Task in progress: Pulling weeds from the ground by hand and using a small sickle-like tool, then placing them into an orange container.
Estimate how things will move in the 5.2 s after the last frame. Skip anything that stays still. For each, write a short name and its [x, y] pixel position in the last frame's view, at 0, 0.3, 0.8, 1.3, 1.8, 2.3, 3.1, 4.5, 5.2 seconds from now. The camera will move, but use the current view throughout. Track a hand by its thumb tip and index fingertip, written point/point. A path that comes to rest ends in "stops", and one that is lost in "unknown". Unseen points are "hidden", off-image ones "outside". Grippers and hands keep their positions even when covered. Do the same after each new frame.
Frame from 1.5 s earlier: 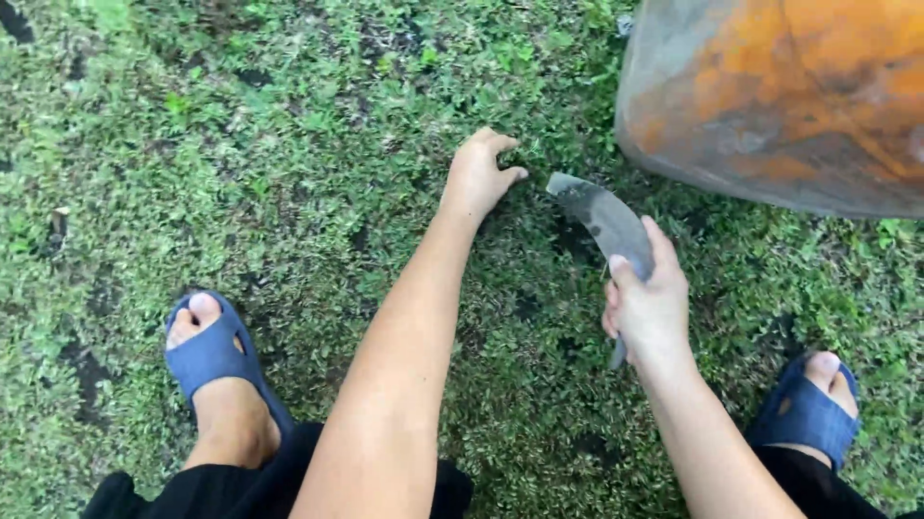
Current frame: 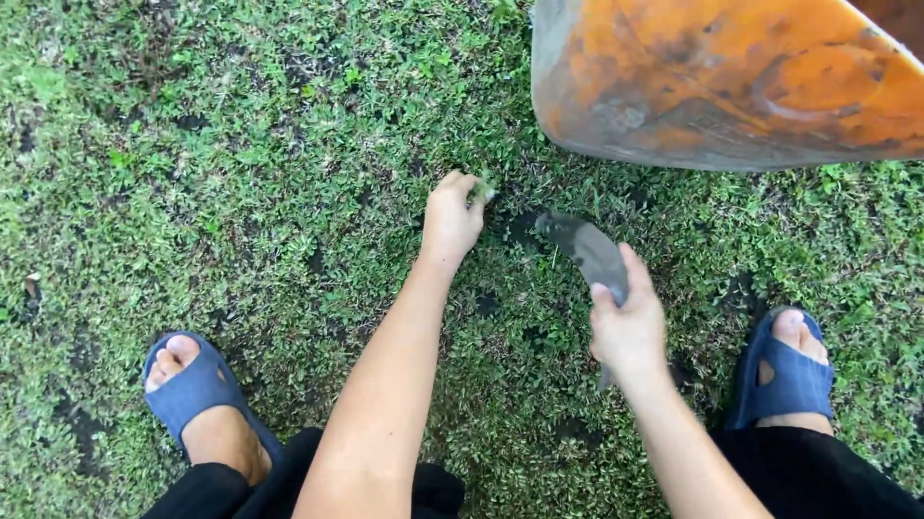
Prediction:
curved metal sickle: [602, 265] [612, 277] [662, 281] [666, 295] [692, 282] [645, 259] [675, 263] [695, 265] [644, 276]
small bunch of green weeds: [479, 192] [515, 195] [545, 208] [541, 209] [573, 211] [541, 200] [542, 201] [493, 231] [518, 236]
left hand: [487, 196]/[481, 187] [511, 208]/[518, 192] [540, 215]/[552, 202] [560, 212]/[556, 202] [572, 222]/[573, 210] [556, 204]/[549, 198] [549, 201]/[548, 194] [510, 225]/[509, 219] [513, 238]/[527, 223]
right hand: [594, 288]/[626, 242] [610, 302]/[636, 254] [654, 308]/[679, 260] [666, 327]/[679, 267] [689, 317]/[706, 258] [632, 283]/[663, 237] [666, 285]/[696, 236] [686, 293]/[714, 241] [637, 303]/[652, 248]

